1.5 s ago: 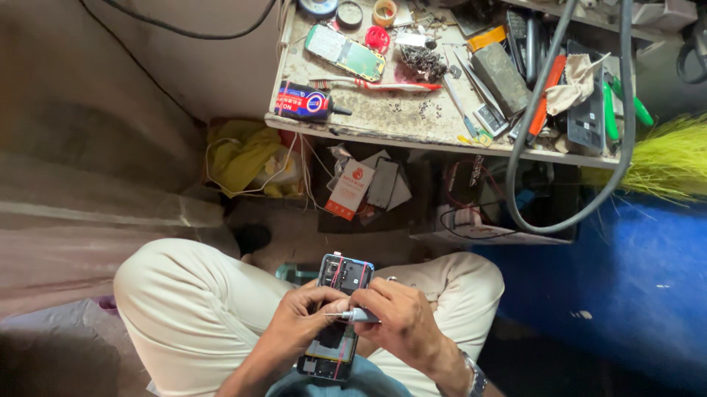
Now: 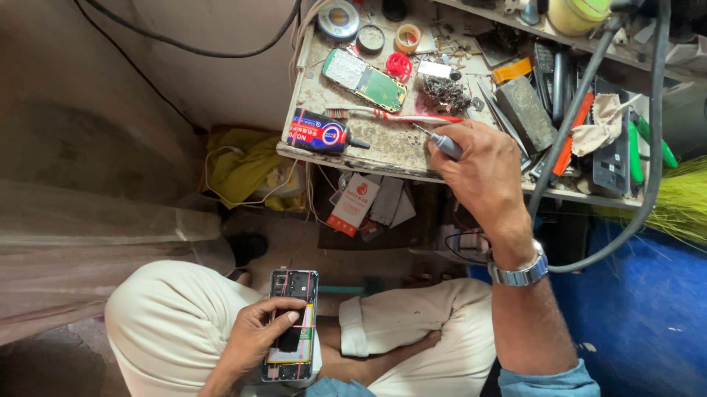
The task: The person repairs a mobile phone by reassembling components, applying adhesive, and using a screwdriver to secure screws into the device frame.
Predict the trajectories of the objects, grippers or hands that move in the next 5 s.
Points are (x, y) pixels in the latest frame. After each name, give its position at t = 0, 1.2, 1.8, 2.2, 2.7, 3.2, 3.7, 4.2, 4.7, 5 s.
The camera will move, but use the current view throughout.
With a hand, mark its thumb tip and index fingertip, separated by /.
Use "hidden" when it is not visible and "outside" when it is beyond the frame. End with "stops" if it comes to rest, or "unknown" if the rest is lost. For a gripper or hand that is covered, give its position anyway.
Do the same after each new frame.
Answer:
opened smartphone with red rubber bands: (291, 324) (292, 324) (291, 324) (292, 325) (297, 324) (344, 340) (340, 353) (341, 351) (338, 346) (303, 325)
silver precision screwdriver: (445, 144) (438, 141) (444, 143) (445, 141) (454, 178) (374, 346) (407, 333) (376, 356) (399, 318) (489, 177)
left hand: (293, 316)/(301, 306) (295, 316)/(303, 306) (295, 315)/(303, 305) (296, 316)/(304, 305) (301, 312)/(309, 301) (347, 324)/(354, 331) (334, 328)/(345, 332) (343, 340)/(348, 340) (344, 332)/(352, 330) (308, 318)/(316, 306)
right hand: (430, 144)/(436, 136) (434, 144)/(439, 136) (435, 148)/(441, 141) (429, 142)/(438, 140) (436, 184)/(442, 189) (362, 345)/(362, 332) (393, 344)/(401, 321) (358, 359)/(360, 339) (377, 318)/(388, 310) (469, 167)/(481, 166)

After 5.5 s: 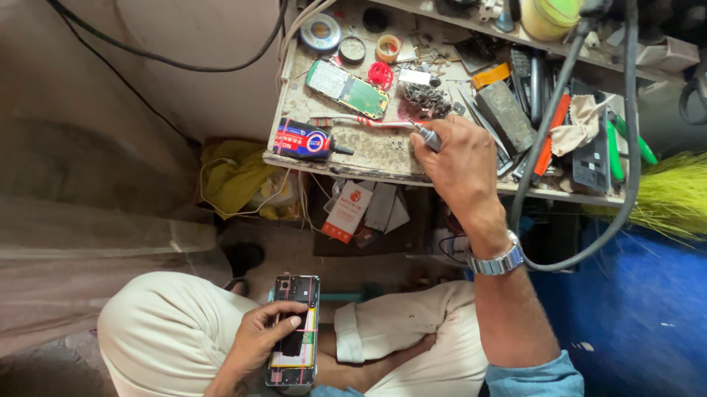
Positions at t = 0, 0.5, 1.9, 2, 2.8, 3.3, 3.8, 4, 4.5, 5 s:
opened smartphone with red rubber bands: (294, 331) (294, 328) (307, 388) (305, 392) outside (322, 370) (319, 358) (318, 354) (317, 346) (311, 336)
silver precision screwdriver: (430, 137) (456, 148) (349, 388) outside outside outside (367, 381) (338, 374) (323, 370) (333, 366)
left hand: (298, 321)/(304, 310) (300, 319)/(306, 308) (314, 380)/(320, 363) (312, 382)/(317, 366) (306, 382)/(321, 377) (319, 359)/(328, 354) (323, 354)/(332, 338) (324, 352)/(331, 337) (319, 355)/(327, 337) (307, 357)/(323, 330)
right hand: (414, 137)/(426, 128) (427, 149)/(428, 154) (323, 378)/(319, 369) (323, 391)/(318, 374) outside outside/(351, 386) (351, 382)/(361, 363) (329, 379)/(333, 359) (316, 377)/(319, 362) (322, 369)/(327, 348)

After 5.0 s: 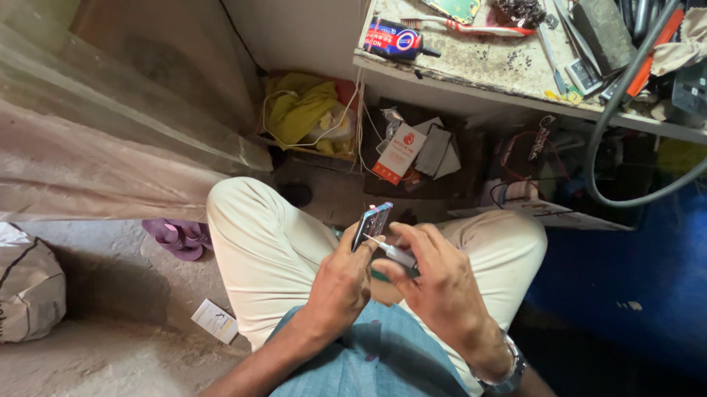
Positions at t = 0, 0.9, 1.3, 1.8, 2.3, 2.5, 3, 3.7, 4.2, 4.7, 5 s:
opened smartphone with red rubber bands: (368, 240) (366, 227) (369, 223) (370, 222) (370, 223) (371, 225) (368, 231) (368, 233) (376, 274) (374, 288) (368, 287)
silver precision screwdriver: (397, 255) (394, 243) (398, 239) (400, 243) (402, 244) (403, 245) (402, 246) (402, 247) (421, 259) (423, 274) (427, 277)
left hand: (363, 260)/(381, 235) (360, 255)/(378, 228) (363, 253)/(377, 220) (364, 252)/(371, 224) (364, 254)/(367, 235) (364, 257)/(368, 237) (358, 269)/(358, 261) (355, 273)/(356, 264) (354, 316)/(395, 290) (352, 337)/(355, 333) (343, 328)/(377, 293)
right hand: (386, 256)/(393, 238) (383, 248)/(390, 234) (390, 242)/(396, 232) (391, 246)/(395, 235) (393, 246)/(397, 240) (394, 246)/(396, 239) (394, 244)/(394, 243) (394, 246)/(393, 247) (395, 274)/(393, 252) (391, 293)/(391, 277) (394, 292)/(394, 278)

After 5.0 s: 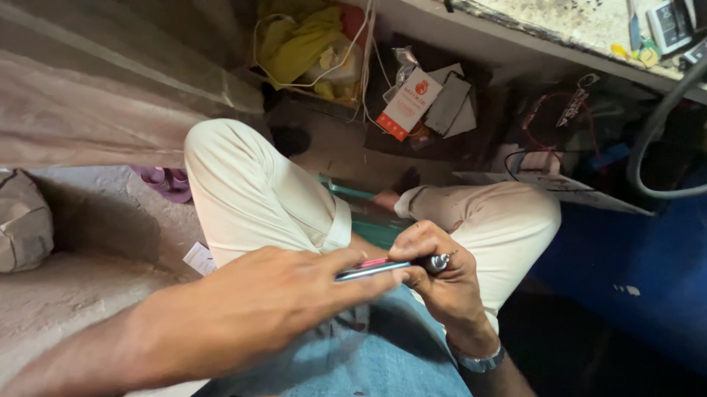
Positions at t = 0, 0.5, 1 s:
silver precision screwdriver: (434, 262) (447, 273) (453, 280)
left hand: (330, 321)/(374, 283) (313, 299)/(338, 261) (292, 306)/(335, 263)

